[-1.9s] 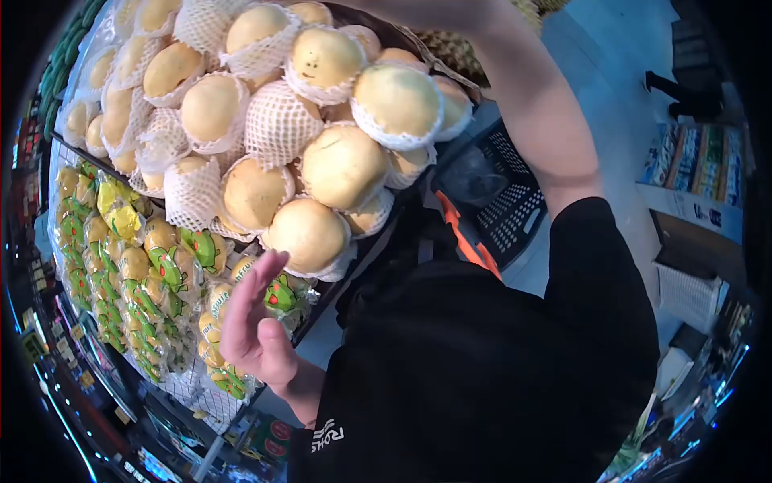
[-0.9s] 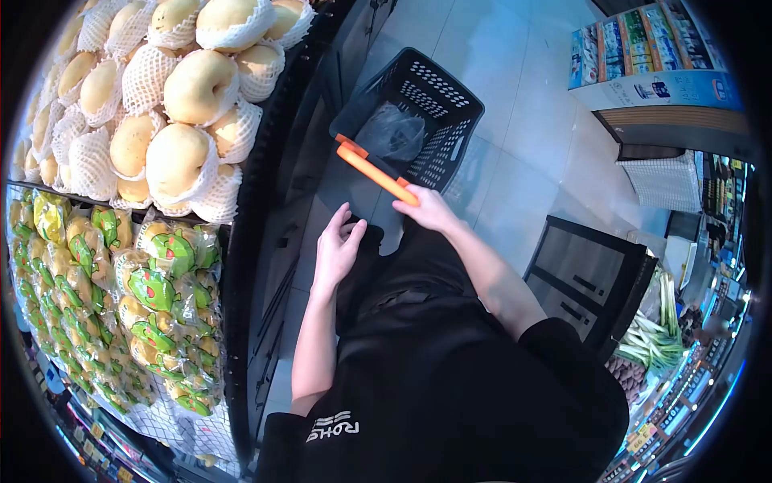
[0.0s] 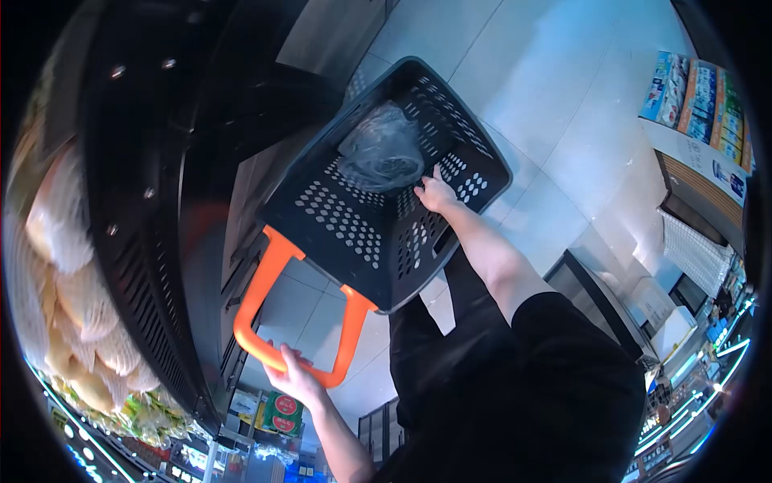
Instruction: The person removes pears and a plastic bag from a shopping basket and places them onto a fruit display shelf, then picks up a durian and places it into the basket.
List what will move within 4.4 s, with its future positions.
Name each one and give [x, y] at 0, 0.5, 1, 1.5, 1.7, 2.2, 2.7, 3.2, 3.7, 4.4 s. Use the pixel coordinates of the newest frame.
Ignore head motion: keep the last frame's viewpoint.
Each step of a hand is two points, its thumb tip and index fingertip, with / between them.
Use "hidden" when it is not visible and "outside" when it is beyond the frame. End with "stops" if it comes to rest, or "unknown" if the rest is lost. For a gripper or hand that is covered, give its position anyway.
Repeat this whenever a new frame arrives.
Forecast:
black shopping basket with orange handle: [386, 187] [383, 183] [386, 185] [387, 158] stops
empty clear plastic bag: [382, 151] [380, 149] [399, 186] [374, 408] [360, 431] [336, 455] [346, 431] [347, 402] [306, 427] [297, 479]
left hand: [283, 346]/[270, 341] [282, 346]/[272, 342] [285, 354]/[254, 353] [304, 399]/[263, 370] [271, 455]/[249, 439] [277, 474]/[267, 469] [273, 420]/[260, 405] [247, 378]/[257, 369] [244, 435]/[250, 425] [214, 444]/[214, 437]
right hand: [415, 190]/[423, 180] [402, 179]/[408, 176] [388, 239]/[386, 234] [375, 456]/[365, 454] [418, 450]/[418, 442] [490, 388]/[481, 379] [474, 420]/[467, 411] [442, 389]/[448, 366] [304, 399]/[303, 383] outside

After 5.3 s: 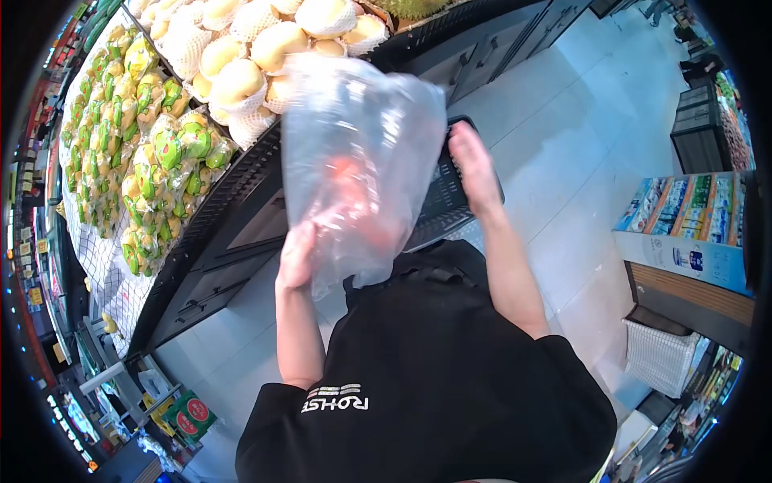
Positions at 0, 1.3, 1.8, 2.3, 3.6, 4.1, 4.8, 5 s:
empty clear plastic bag: [356, 167] [348, 229] [368, 227] [385, 224] [409, 200] [414, 186] [382, 190] [370, 167]
left hand: [314, 226]/[342, 211] [277, 221]/[296, 225] [267, 225]/[279, 224] [388, 252]/[379, 192] [361, 192]/[325, 157] [429, 202]/[399, 175] [389, 206]/[369, 194] [376, 197]/[346, 183]
right hand: [455, 140]/[446, 129] [443, 274]/[420, 207] [458, 200]/[459, 199] [424, 206]/[414, 192] [411, 188]/[401, 172] [419, 190]/[417, 160] [410, 204]/[398, 188] [402, 179]/[393, 160]

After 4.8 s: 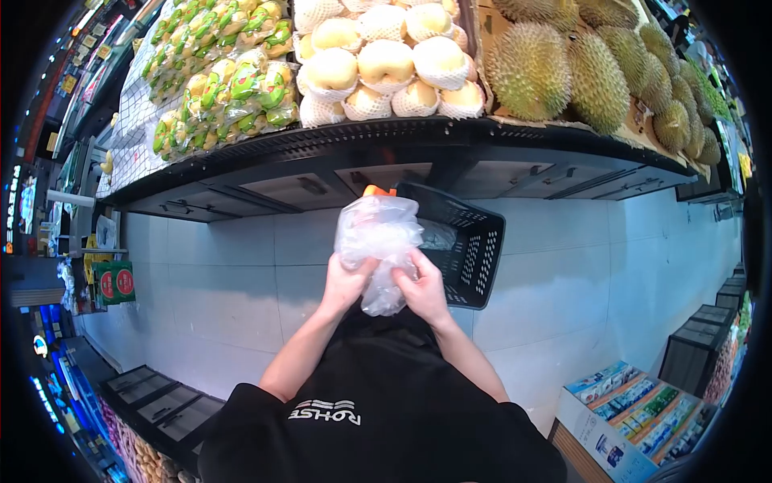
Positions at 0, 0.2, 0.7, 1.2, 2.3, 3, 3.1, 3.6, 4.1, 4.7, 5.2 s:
black shopping basket with orange handle: [450, 245] [450, 245] [450, 245] [450, 245] [450, 245] [454, 257] [461, 261] [500, 268] [532, 259] [554, 249] [567, 245]
empty clear plastic bag: [380, 245] [385, 220] [334, 145] outside [466, 11] stops
left hand: [377, 260]/[369, 240] [371, 246]/[359, 218] [324, 171]/[339, 171] [351, 207]/[363, 195] [362, 200]/[362, 196] [396, 224]/[390, 226] [406, 230]/[400, 233] [457, 262]/[444, 259] [506, 261]/[510, 248] [530, 260]/[533, 252] [549, 256]/[550, 248]
right hand: [394, 271]/[394, 251] [402, 246]/[406, 226] [321, 190]/[328, 168] [473, 14]/outside [465, 41]/[467, 38] [378, 254]/[400, 236] [387, 261]/[411, 242] [444, 291]/[463, 270] [493, 290]/[506, 275] [524, 272]/[528, 276] [541, 266]/[545, 272]

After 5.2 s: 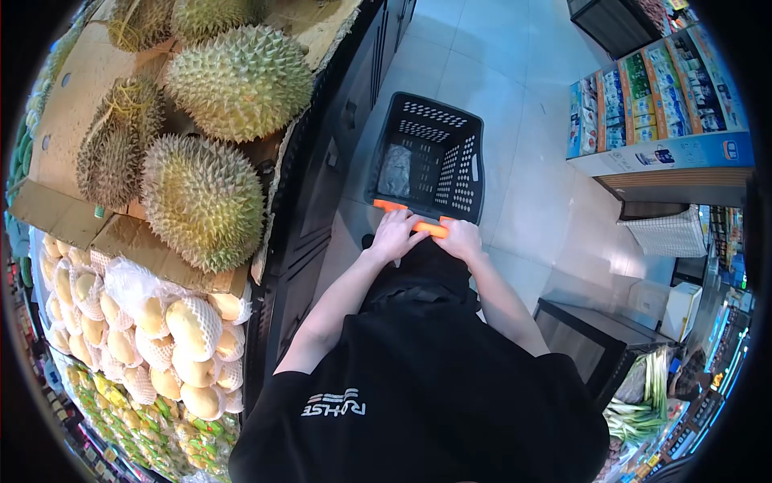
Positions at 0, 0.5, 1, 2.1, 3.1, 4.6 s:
black shopping basket with orange handle: [428, 161] [435, 129] [443, 111] [439, 104] [432, 110] [432, 110]
left hand: [426, 234]/[420, 220] [439, 176]/[429, 170] [445, 140]/[431, 133] [391, 167]/[388, 165] [96, 215]/[102, 218] [104, 211]/[113, 200]
right hand: [434, 237]/[442, 229] [446, 189]/[450, 182] [453, 157]/[454, 153] [417, 131]/[419, 119] [117, 76]/[128, 70] [111, 86]/[133, 76]

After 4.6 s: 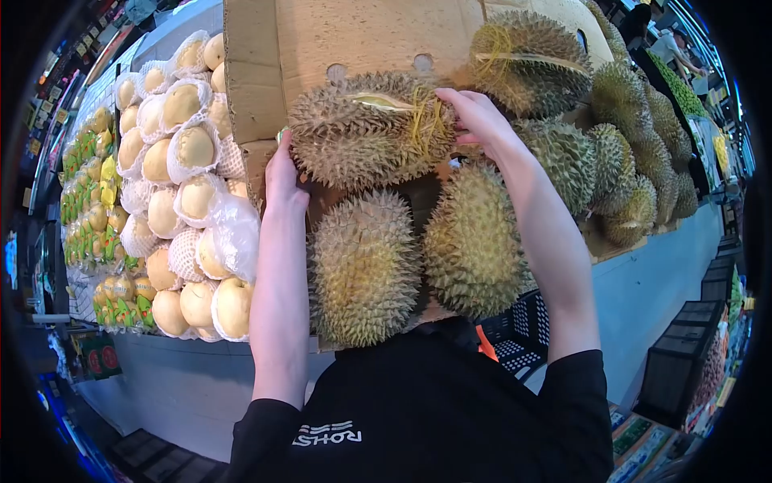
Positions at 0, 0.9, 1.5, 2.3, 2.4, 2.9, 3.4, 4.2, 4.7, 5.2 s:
split durian with yellow rubber bands: [372, 130] [373, 131] [372, 128] [387, 115] [394, 136] [502, 288] [563, 409] [531, 449] [553, 402] [552, 367]
left hand: [288, 132]/[304, 131] [284, 128]/[303, 128] [282, 125]/[308, 120] [209, 157]/[240, 125] [207, 172]/[237, 138] [261, 265]/[290, 212] [499, 400]/[517, 363] [545, 429]/[544, 424] [557, 377]/[554, 374] [540, 347]/[538, 348]
right hand: [438, 91]/[450, 99] [443, 93]/[449, 103] [440, 87]/[438, 101] [537, 93]/[521, 75] [559, 125]/[541, 95] [614, 341]/[630, 290] [589, 436]/[602, 412] [537, 473]/[538, 465] [571, 421]/[566, 416] [579, 370]/[572, 371]

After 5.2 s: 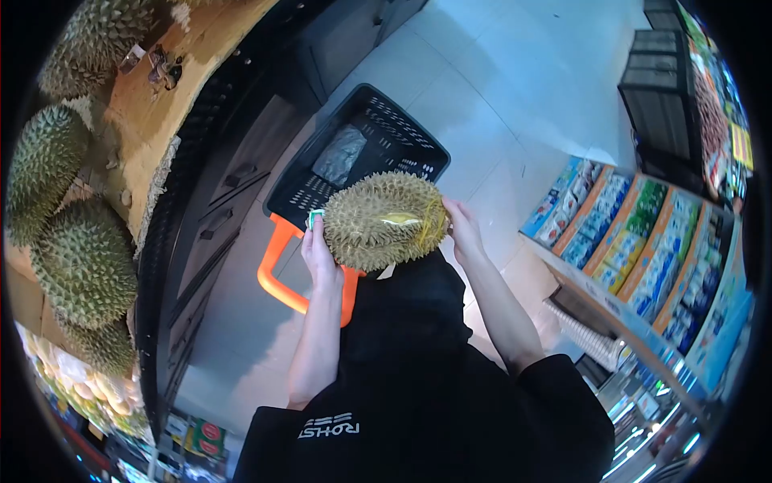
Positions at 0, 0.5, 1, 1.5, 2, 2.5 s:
split durian with yellow rubber bands: [384, 221] [382, 169] [372, 166] stops
left hand: [317, 218]/[324, 215] [342, 194]/[347, 189] [347, 188]/[350, 182] [348, 184]/[353, 179] [352, 182]/[356, 177] [350, 187]/[353, 192]
right hand: [445, 198]/[440, 203] [404, 133]/[407, 139] [385, 136]/[388, 140] stops

